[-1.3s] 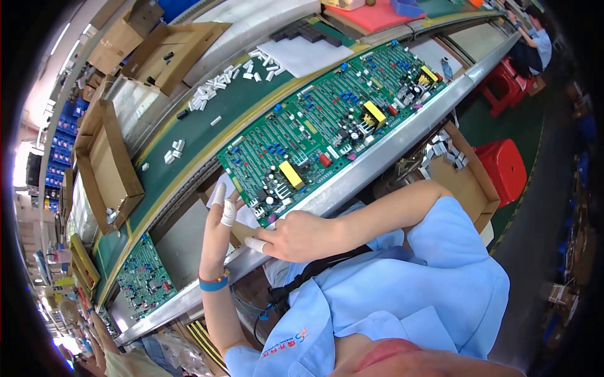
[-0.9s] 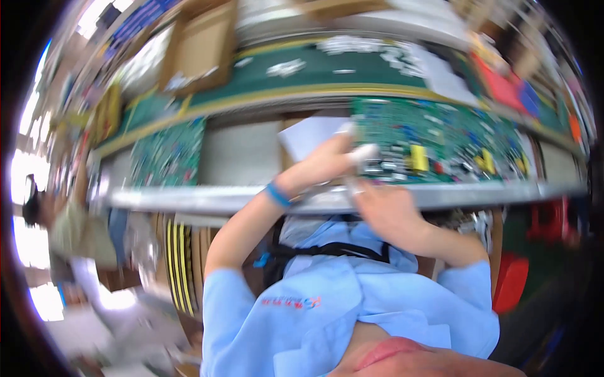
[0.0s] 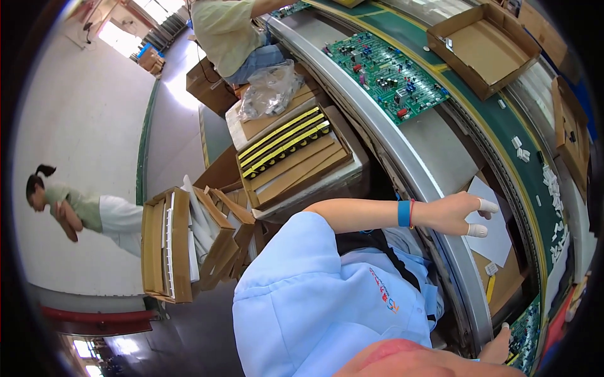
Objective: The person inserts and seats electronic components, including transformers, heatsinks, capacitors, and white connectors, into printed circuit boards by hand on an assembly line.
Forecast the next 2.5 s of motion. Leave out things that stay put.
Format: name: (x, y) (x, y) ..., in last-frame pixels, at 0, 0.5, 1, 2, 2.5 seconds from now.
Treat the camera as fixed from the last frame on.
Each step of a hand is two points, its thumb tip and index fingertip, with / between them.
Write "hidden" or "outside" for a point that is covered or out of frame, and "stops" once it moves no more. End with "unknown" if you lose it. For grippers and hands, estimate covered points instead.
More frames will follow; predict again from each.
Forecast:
green circuit board with yellow transformer: (524, 339) (523, 356) (517, 365) stops
left hand: (482, 236)/(494, 210) (468, 213)/(482, 203) (459, 268)/(473, 266) (384, 202)/(377, 204) (385, 188)/(384, 195)
right hand: (500, 340)/(507, 326) (500, 356)/(500, 353) (503, 351)/(502, 354) (506, 320)/(514, 313) (422, 359)/(427, 357)

